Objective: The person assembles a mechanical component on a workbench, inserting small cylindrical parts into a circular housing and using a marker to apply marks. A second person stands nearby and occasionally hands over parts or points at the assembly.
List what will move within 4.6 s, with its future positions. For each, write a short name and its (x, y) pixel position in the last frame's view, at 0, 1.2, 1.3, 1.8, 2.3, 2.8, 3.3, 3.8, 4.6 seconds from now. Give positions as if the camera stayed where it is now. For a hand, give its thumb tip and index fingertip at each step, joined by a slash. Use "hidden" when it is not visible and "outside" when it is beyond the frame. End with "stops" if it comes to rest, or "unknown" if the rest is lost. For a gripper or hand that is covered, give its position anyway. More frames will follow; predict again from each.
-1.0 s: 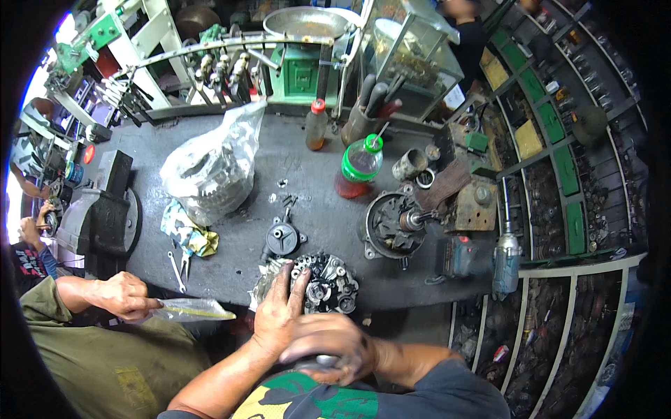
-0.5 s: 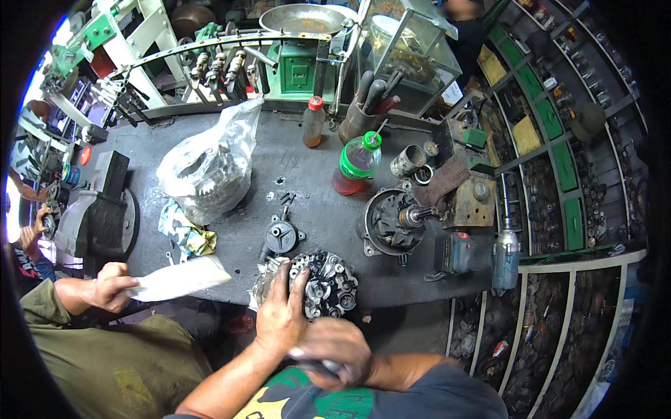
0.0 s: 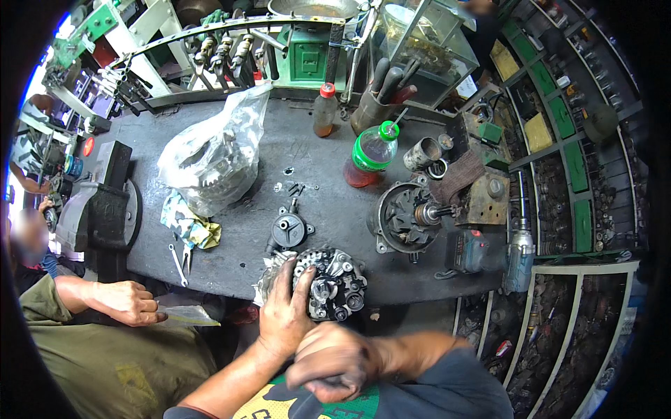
black-handled screwdriver with metal cap: (331, 379) (349, 385) (317, 362) (334, 364) (334, 376) (325, 374) (314, 368) (314, 375) (345, 378)
left hand: (321, 309)/(310, 267) (321, 310)/(315, 267) (310, 296)/(317, 261) (316, 301)/(311, 262) (322, 305)/(317, 264) (312, 302)/(322, 266) (311, 298)/(321, 262) (311, 296)/(323, 260) (326, 303)/(320, 264)
right hand: (307, 382)/(292, 381) (314, 378)/(295, 363) (301, 380)/(261, 362) (307, 374)/(283, 355) (304, 380)/(289, 359) (306, 385)/(292, 384) (319, 390)/(285, 395) (321, 393)/(281, 406) (316, 373)/(302, 360)

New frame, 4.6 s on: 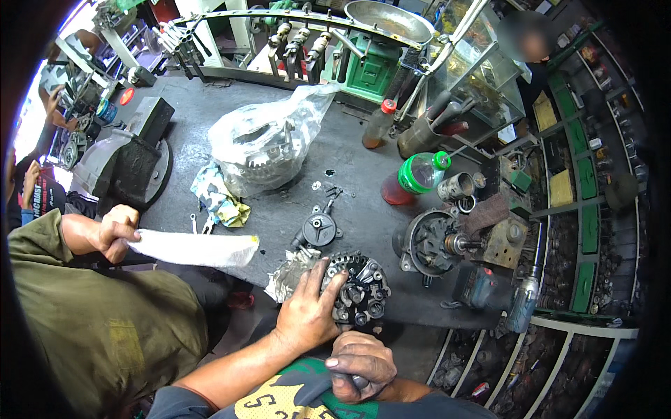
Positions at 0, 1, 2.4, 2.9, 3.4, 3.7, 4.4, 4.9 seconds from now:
black-handled screwdriver with metal cap: (358, 381) (328, 362) (370, 296) (445, 325) (406, 332) (397, 342) (401, 368) (403, 375)
alternator assembly with exposed rectifier: (354, 288) (353, 290) (333, 316) (334, 337) (347, 329) (354, 294) (360, 253) (354, 248)
left hand: (340, 307)/(346, 269) (327, 305)/(344, 274) (311, 294)/(311, 254) (361, 320)/(331, 292) (332, 319)/(319, 299) (341, 306)/(341, 237) (379, 211)/(350, 196) (369, 204)/(342, 192)
right hand: (328, 372)/(322, 357) (320, 384)/(300, 386) (334, 305)/(331, 284) (416, 326)/(408, 309) (399, 349)/(393, 323) (384, 351)/(390, 329) (386, 371)/(401, 354) (388, 377)/(402, 363)

